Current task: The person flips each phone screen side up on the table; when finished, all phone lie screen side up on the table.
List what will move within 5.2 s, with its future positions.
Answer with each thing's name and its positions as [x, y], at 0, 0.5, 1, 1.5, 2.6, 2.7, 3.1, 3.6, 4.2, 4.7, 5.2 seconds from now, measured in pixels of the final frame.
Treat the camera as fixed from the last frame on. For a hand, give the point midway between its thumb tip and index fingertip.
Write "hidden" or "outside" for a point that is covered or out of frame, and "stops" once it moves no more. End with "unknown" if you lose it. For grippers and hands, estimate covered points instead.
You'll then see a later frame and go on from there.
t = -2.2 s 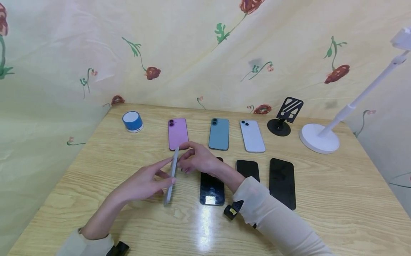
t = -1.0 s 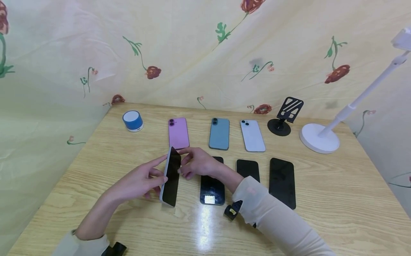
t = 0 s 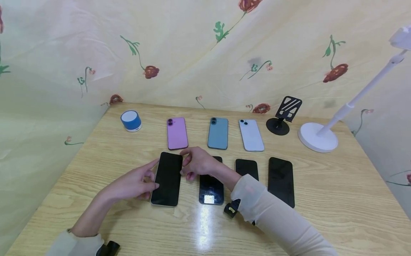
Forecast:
large silver-edged smartphone: [167, 179] [167, 179] [167, 180] [168, 181] [174, 174] stops
left hand: [166, 171] [164, 179] [165, 180] [165, 182] [238, 147] [243, 146] [251, 145] [253, 149] [254, 149] [253, 147] [253, 145]
right hand: [187, 163] [187, 164] [186, 164] [187, 164] [260, 128] [263, 127] [264, 127] [260, 128] [267, 128] stops

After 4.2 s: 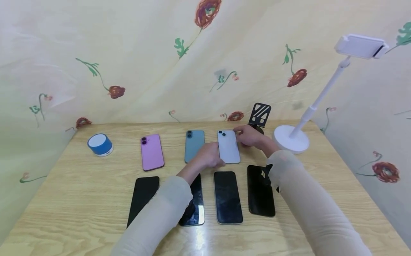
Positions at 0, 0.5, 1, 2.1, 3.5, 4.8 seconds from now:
left hand: [230, 157] [229, 156] [229, 154] [237, 147] [237, 138] [232, 148]

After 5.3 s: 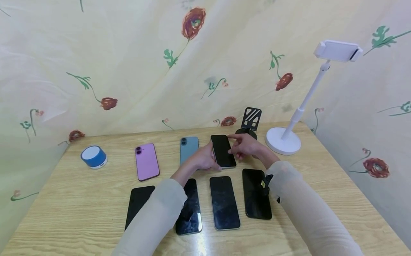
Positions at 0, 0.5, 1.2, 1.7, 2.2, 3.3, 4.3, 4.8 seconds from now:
pale blue smartphone: [223, 151] [222, 151] [217, 158] stops
left hand: [224, 154] [223, 154] [204, 150] [187, 159] [187, 161] [188, 159] [190, 161] [193, 158]
right hand: [235, 143] [235, 143] [227, 136] [206, 139] stops

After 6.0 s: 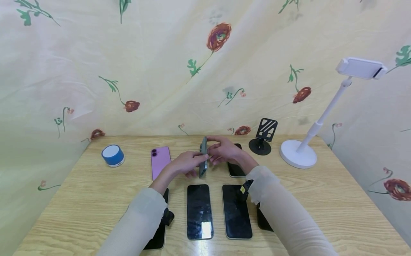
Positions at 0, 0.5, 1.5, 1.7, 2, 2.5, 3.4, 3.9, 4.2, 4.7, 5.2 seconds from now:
left hand: [213, 155] [209, 148] [202, 150] [201, 150] [201, 154] [204, 161] [206, 162] [204, 162] [203, 162] [183, 158] [162, 170]
right hand: [214, 145] [210, 149] [211, 151] [211, 151] [212, 151] [212, 151] [214, 150] [215, 150] [215, 150] [204, 144] [184, 148]

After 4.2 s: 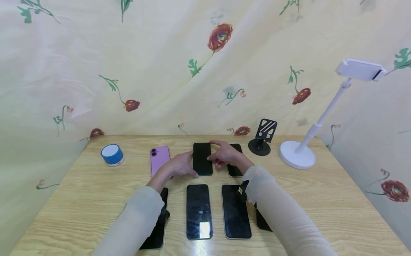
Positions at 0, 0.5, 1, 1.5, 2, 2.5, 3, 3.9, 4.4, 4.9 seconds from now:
left hand: [203, 162] [183, 158] [162, 170] [161, 172] [163, 172] [166, 169] [165, 169] [175, 165] [177, 163] [176, 153]
right hand: [214, 150] [204, 144] [184, 148] [175, 148] [178, 149] [182, 148] [183, 148] [180, 146] [180, 145] [177, 148]

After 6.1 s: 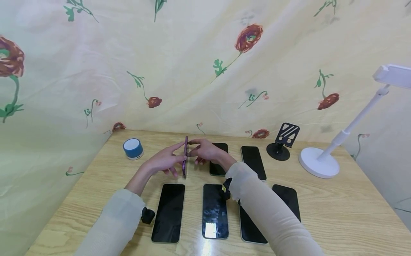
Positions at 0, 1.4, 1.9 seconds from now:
left hand: [192, 149] [184, 153] [184, 156]

